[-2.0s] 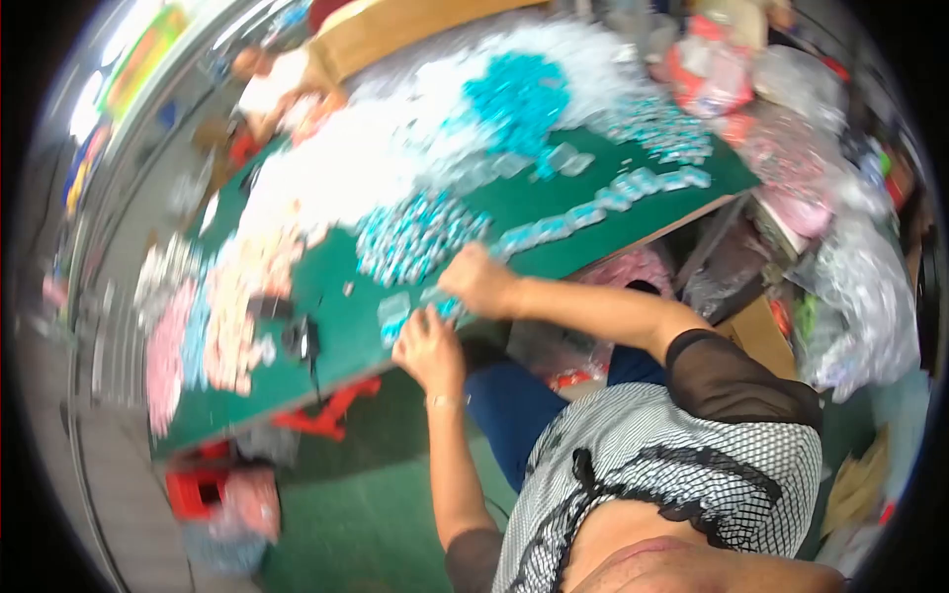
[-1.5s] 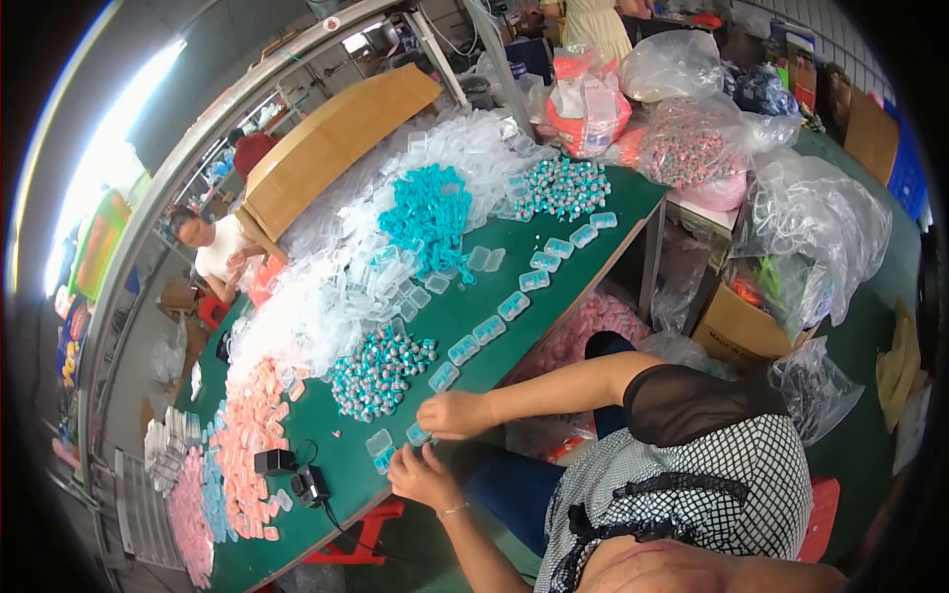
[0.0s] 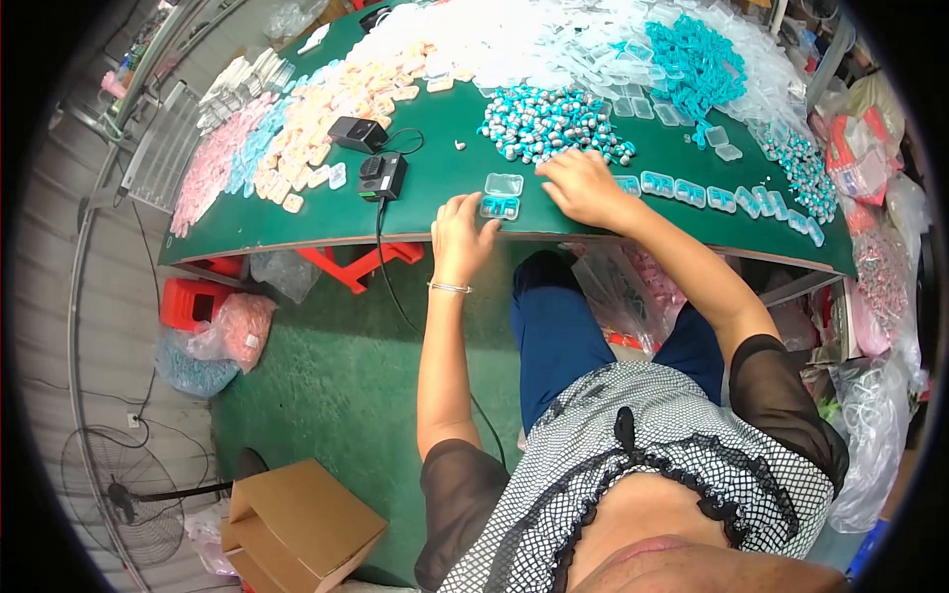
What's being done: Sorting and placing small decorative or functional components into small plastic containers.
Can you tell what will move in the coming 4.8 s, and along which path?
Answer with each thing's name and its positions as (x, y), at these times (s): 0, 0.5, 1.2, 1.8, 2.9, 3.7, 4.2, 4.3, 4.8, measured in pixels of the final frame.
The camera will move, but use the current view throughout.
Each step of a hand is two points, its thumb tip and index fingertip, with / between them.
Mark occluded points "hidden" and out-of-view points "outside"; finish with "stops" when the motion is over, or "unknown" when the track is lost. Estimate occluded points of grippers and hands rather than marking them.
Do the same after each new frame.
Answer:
small clear box with teal parts: (501, 199) (504, 199) (529, 229) (582, 186) (638, 172) (604, 196) (591, 295) (597, 288) (649, 311)
small clear box with teal parts: hidden (600, 186) (600, 186) (600, 186) (652, 177) (617, 194) (596, 295) (603, 289) (655, 313)
small clear box with teal parts: (624, 185) (624, 185) (624, 185) (624, 185) (674, 179) (637, 192) hidden hidden hidden
small clear box with teal parts: (657, 184) (657, 184) (657, 184) (683, 192) (701, 192) (661, 196) (637, 319) (632, 320) hidden
left hand: (493, 221)/(477, 193) (501, 216)/(486, 174) (539, 236)/(537, 206) (582, 200)/(579, 170) (644, 194)/(643, 161) (635, 212)/(619, 184) (607, 301)/(604, 290) (615, 296)/(609, 290) (662, 319)/(657, 319)
right hand: (546, 189)/(545, 177) (521, 188)/(515, 176) (543, 233)/(544, 228) (683, 204)/(685, 177) (701, 206)/(704, 181) (655, 220)/(659, 182) (632, 338)/(635, 328) (630, 340)/(633, 337) (640, 326)/(648, 319)

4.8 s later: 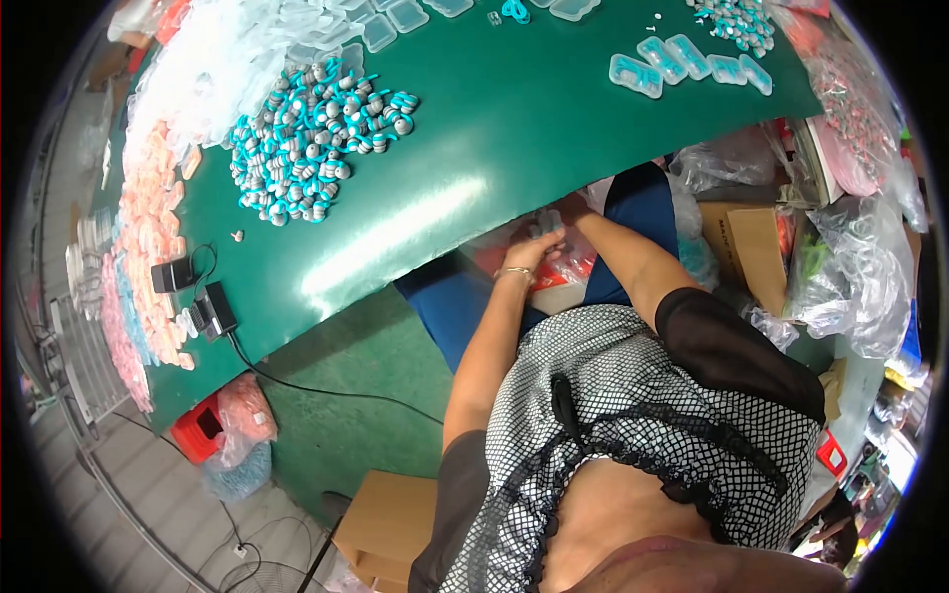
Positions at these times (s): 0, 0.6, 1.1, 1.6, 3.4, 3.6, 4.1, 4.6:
small clear box with teal parts: (635, 76) (635, 76) (635, 76) (628, 65) (547, 274) (495, 254) hidden hidden
small clear box with teal parts: (661, 61) (661, 61) (661, 61) (650, 53) (567, 266) (508, 254) hidden hidden
small clear box with teal parts: (688, 56) (688, 56) (688, 56) (728, 77) (582, 275) (543, 235) hidden hidden
small clear box with teal parts: (725, 70) (725, 70) (725, 70) hidden (600, 228) (552, 222) hidden hidden
small clear box with teal parts: (755, 74) (755, 74) (746, 66) hidden (620, 231) (559, 217) hidden hidden
left hand: (559, 231)/(555, 228) (556, 222)/(538, 220) (630, 138)/(646, 97) (604, 77)/(610, 41) (570, 266)/(559, 223) (516, 246)/(515, 244) (530, 236)/(523, 238) (564, 244)/(572, 238)
right hand: (546, 214)/(550, 200) (556, 190)/(557, 177) (717, 83)/(720, 57) (666, 82)/(667, 44) (605, 223)/(594, 191) (557, 234)/(557, 223) (540, 243)/(533, 230) (532, 228)/(529, 216)

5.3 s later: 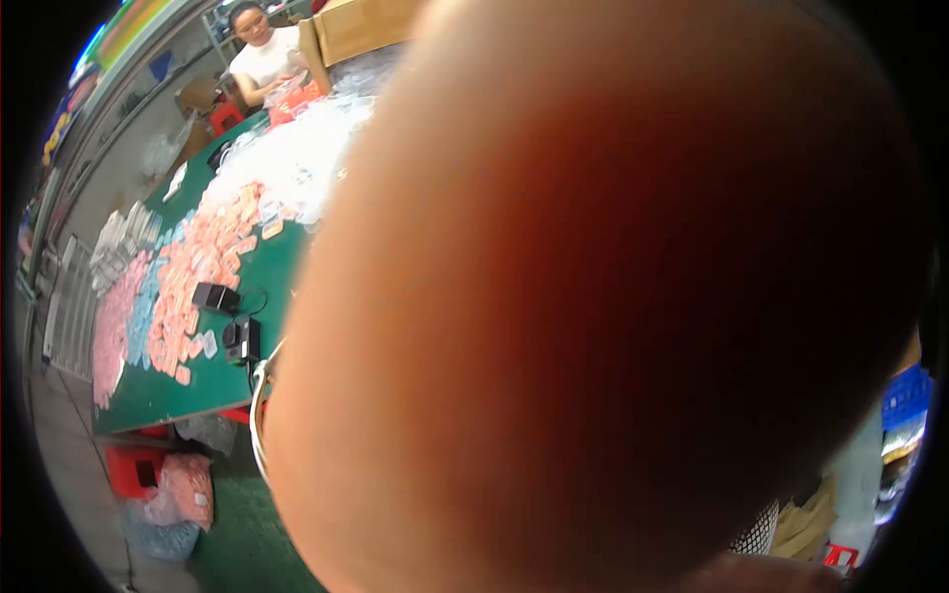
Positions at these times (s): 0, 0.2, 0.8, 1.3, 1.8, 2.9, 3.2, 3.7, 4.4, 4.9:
empty clear hinged box: hidden hidden hidden (544, 242) (499, 261) (515, 264) (512, 265) (509, 265) (505, 262) (504, 259)
left hand: (547, 566)/(648, 234) (557, 545)/(634, 269) (692, 446)/(701, 291) (554, 270)/(551, 247) (496, 283)/(487, 272) (517, 289)/(499, 275) (515, 291)/(498, 277) (512, 293)/(496, 278) (509, 288)/(493, 270) (505, 283)/(496, 269)
right hand: (533, 386)/(528, 381) (546, 378)/(541, 372) (578, 268)/(573, 255) (550, 269)/(546, 263) (513, 250)/(506, 236) (535, 118)/(551, 104) (557, 84)/(572, 75) (569, 107)/(583, 96) (528, 127)/(544, 115) (534, 143)/(543, 131)

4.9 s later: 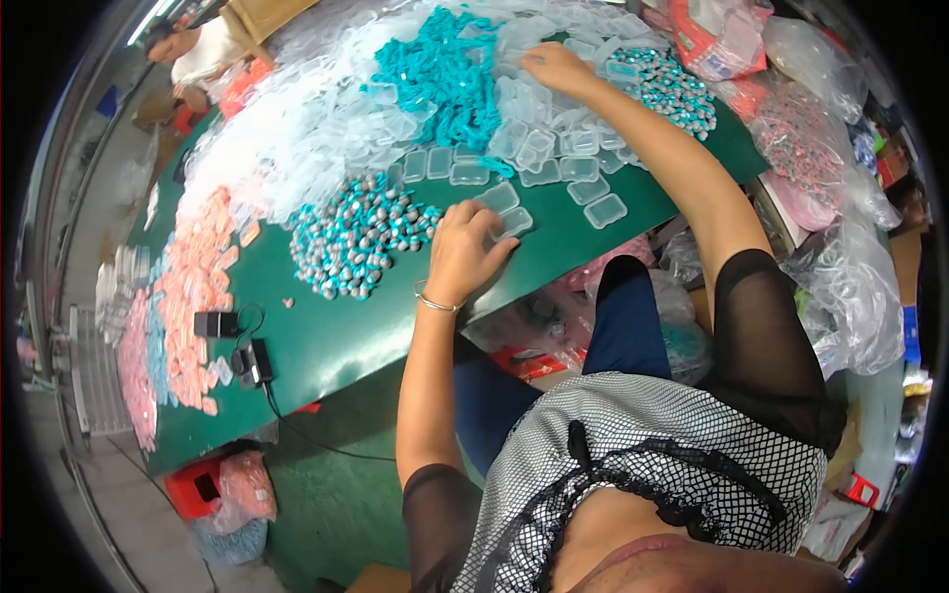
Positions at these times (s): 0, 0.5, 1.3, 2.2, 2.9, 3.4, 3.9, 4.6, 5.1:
empty clear hinged box: (504, 211) (490, 258) (470, 277) (446, 276) (417, 297) (414, 297) (408, 303) (394, 334) (386, 338)
empty clear hinged box: hidden hidden (524, 247) (492, 257) (465, 279) (463, 280) (456, 287) (418, 302) (409, 306)
empty clear hinged box: hidden hidden hidden (507, 142) (513, 239) (509, 244) (488, 248) (470, 273) (462, 282)
left hand: (510, 243)/(495, 229) (497, 290)/(490, 284) (489, 301)/(478, 295) (505, 278)/(497, 256) (477, 301)/(468, 280) (475, 304)/(464, 291) (470, 311)/(456, 299) (488, 301)/(478, 288) (475, 311)/(468, 297)
right hand: (515, 65)/(524, 50) (558, 138)/(547, 125) (549, 248)/(552, 237) (513, 159)/(505, 114) (548, 256)/(533, 255) (530, 228)/(520, 224) (497, 271)/(512, 259) (507, 240)/(487, 219) (494, 227)/(472, 207)

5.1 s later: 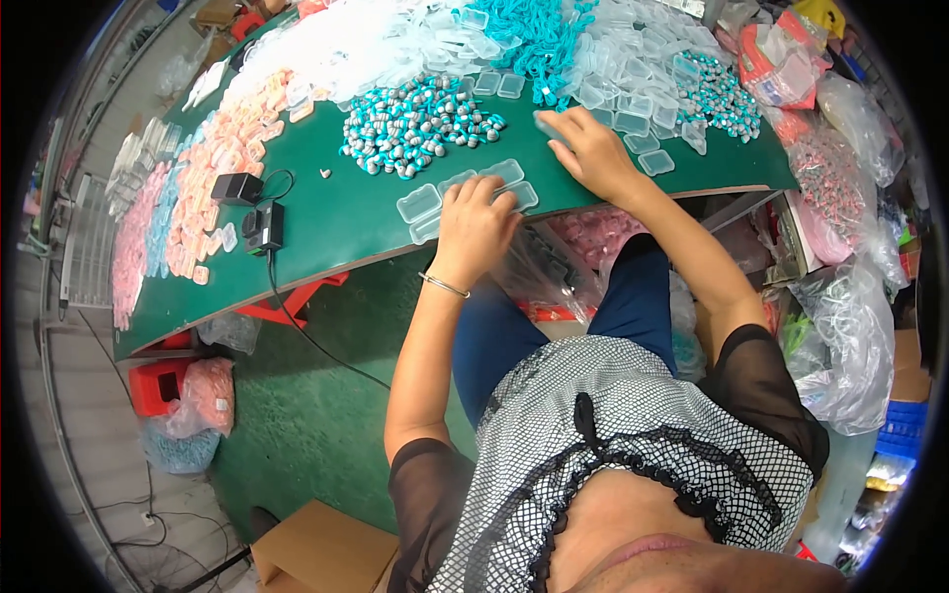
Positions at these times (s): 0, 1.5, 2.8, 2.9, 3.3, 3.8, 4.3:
empty clear hinged box: (424, 212) (443, 205) stops
empty clear hinged box: (458, 187) (447, 205) stops
empty clear hinged box: (512, 184) (505, 183) (484, 193) stops
empty clear hinged box: (552, 129) (544, 155) (512, 164) (513, 165) stops
empty clear hinged box: (649, 153) (622, 164) (570, 170) (573, 169) hidden hidden hidden
empty clear hinged box: hidden (634, 117) (623, 136) (620, 147) (608, 163) (601, 164) (595, 164)
left hand: (515, 216)/(513, 200) (585, 201)/(585, 172) (571, 200)/(565, 169) (576, 197)/(573, 167) (597, 197)/(597, 180) (595, 193)/(590, 183) (593, 196)/(586, 181)
right hand: (554, 146)/(541, 120) (646, 162)/(645, 155) (647, 118)/(646, 110) (641, 127)/(638, 119) (648, 135)/(646, 125) (652, 175)/(654, 153) (647, 133)/(646, 128)

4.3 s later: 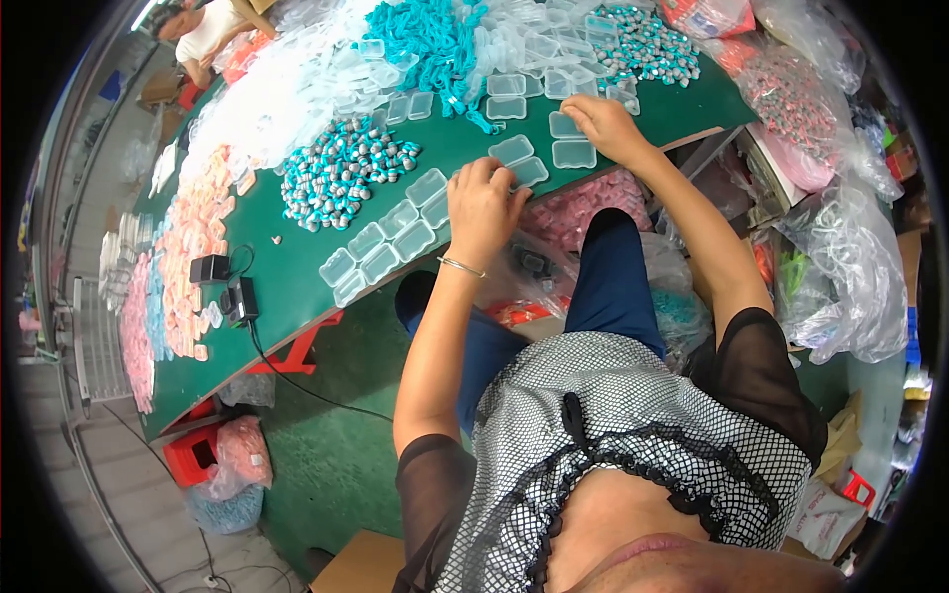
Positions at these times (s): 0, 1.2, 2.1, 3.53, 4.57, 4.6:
empty clear hinged box: (519, 162) (480, 166) (475, 183) stops
empty clear hinged box: (571, 139) (527, 162) hidden hidden hidden hidden
left hand: (524, 194)/(512, 182) (526, 198)/(522, 179) (562, 182)/(559, 160) (566, 173)/(564, 144) (587, 171)/(584, 144) (586, 171)/(583, 143)
right hand: (568, 111)/(566, 106) (594, 146)/(589, 139) (632, 94)/(633, 84) (616, 164)/(612, 154) (601, 105)/(597, 86) (593, 105)/(588, 85)

